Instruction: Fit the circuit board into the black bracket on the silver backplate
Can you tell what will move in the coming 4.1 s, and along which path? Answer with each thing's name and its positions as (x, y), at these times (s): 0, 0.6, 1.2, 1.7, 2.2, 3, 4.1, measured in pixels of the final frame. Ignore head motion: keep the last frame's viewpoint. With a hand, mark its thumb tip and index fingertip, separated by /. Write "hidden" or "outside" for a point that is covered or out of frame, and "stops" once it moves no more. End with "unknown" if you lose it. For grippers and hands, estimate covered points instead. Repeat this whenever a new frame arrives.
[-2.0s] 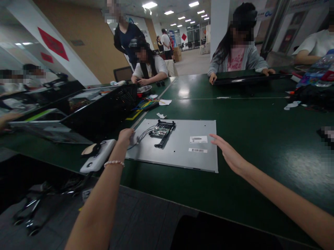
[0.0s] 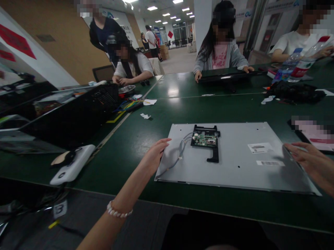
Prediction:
silver backplate: (228, 153) (235, 154) stops
circuit board in black bracket: (205, 139) (210, 140) (210, 140) (210, 140) (210, 140) (210, 140) (224, 143)
left hand: (170, 145)/(172, 141) (174, 147)/(176, 142) (173, 147)/(176, 141) (175, 149)/(176, 142) (181, 155)/(176, 143) (194, 156)/(200, 151) (211, 155)/(214, 130)
right hand: (291, 155)/(291, 147) (302, 157)/(303, 151) (300, 156)/(300, 151) (300, 158)/(300, 152) unknown

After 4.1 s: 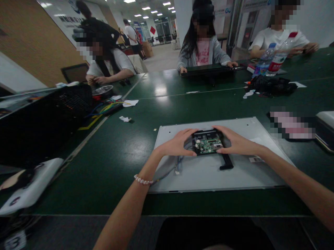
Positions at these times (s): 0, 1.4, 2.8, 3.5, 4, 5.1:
left hand: (196, 157)/(199, 130) (198, 157)/(196, 129) (199, 156)/(198, 129) (199, 156)/(199, 129) (199, 157)/(200, 129) (146, 121)/(144, 116)

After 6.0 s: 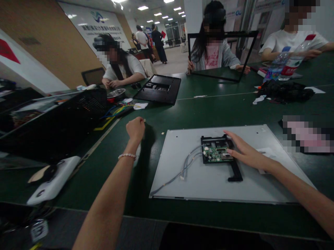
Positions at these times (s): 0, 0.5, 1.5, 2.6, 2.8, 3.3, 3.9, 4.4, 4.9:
long white tape strip: (154, 134) (183, 154) (188, 159) stops
small white tape piece: hidden (137, 124) (137, 124) (137, 124) (137, 124) (138, 122) (140, 121) (175, 116) (215, 129)
left hand: (144, 121)/(145, 121) (184, 165)/(191, 161) (188, 164)/(190, 160) (184, 162)/(186, 157) (154, 136)/(157, 135) (140, 126)/(140, 120) (142, 122)/(140, 124) (176, 117)/(179, 112) (215, 130)/(219, 131)
right hand: (228, 152)/(224, 132) (230, 148)/(225, 131) (215, 173)/(203, 155) (217, 178)/(204, 162) (228, 156)/(220, 141) (235, 143)/(229, 132) (232, 142)/(226, 131) stops

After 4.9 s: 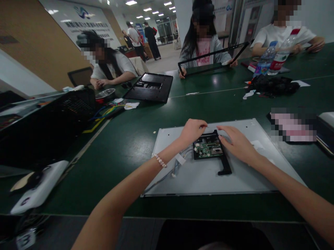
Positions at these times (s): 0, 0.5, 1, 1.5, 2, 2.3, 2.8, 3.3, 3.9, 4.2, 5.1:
silver backplate: (216, 154) (216, 154) (216, 154) (216, 154) (216, 154) (216, 154) (216, 154) (214, 156) (205, 158) (191, 159) (162, 156)
circuit board in black bracket: (208, 147) (208, 147) (208, 147) (208, 147) (208, 148) (208, 148) (208, 148) (207, 149) (196, 150) (183, 151) (155, 150)
long white tape strip: (180, 158) (180, 158) (180, 158) (180, 158) (180, 158) (180, 158) (180, 158) (178, 157) (166, 158) (154, 158) (129, 161)
small white tape piece: (204, 126) (207, 129) hidden hidden hidden hidden (209, 132) (209, 134) (198, 135) (187, 136) (163, 137)
left hand: (205, 127)/(209, 128) (206, 127)/(209, 128) (207, 132)/(211, 132) (209, 136)/(213, 133) (211, 136)/(214, 130) (208, 135)/(212, 125) (161, 159)/(159, 148) (156, 183)/(151, 168) (139, 175)/(131, 165) (130, 172)/(120, 164) (120, 179)/(107, 174)
right hand: (220, 138)/(215, 128) (214, 156)/(210, 129) (214, 157)/(211, 130) (215, 156)/(212, 130) (219, 146)/(216, 125) (222, 139)/(220, 121) (247, 141)/(245, 129) (281, 158)/(275, 144) (277, 154)/(265, 142) (247, 163)/(240, 152) (206, 191)/(195, 170)

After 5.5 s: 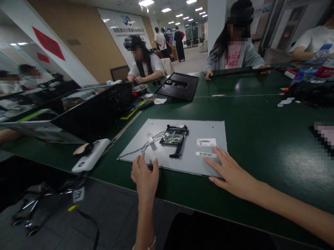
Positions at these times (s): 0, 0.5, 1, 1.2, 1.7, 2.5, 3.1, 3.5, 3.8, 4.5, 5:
silver backplate: (177, 143) (167, 140) (163, 140) stops
circuit board in black bracket: (173, 137) (163, 134) (159, 133) (157, 132) (156, 132) (154, 125) stops
long white tape strip: (151, 141) (142, 139) (139, 138) (138, 136) (136, 133) stops
small white tape piece: (181, 126) (171, 124) (167, 124) (166, 123) (165, 122) hidden hidden hidden hidden hidden hidden
left hand: (154, 159)/(145, 153) (156, 160)/(148, 154) (157, 161)/(151, 154) (157, 160)/(150, 154) (159, 155)/(152, 148) (163, 133)/(159, 135) (164, 131)/(160, 133) (144, 132)/(141, 135) (160, 137)/(155, 138) (165, 133)/(161, 133) (164, 134)/(161, 134)
right hand: (211, 180)/(205, 159) (193, 172)/(190, 155) (180, 168)/(179, 153) (177, 166)/(176, 152) stops

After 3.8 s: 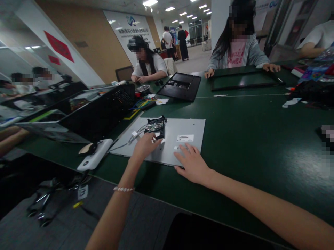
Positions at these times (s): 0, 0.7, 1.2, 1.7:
left hand: (160, 139)/(156, 139) (165, 135)/(161, 134) (164, 135)/(161, 135) (136, 135)/(136, 134)

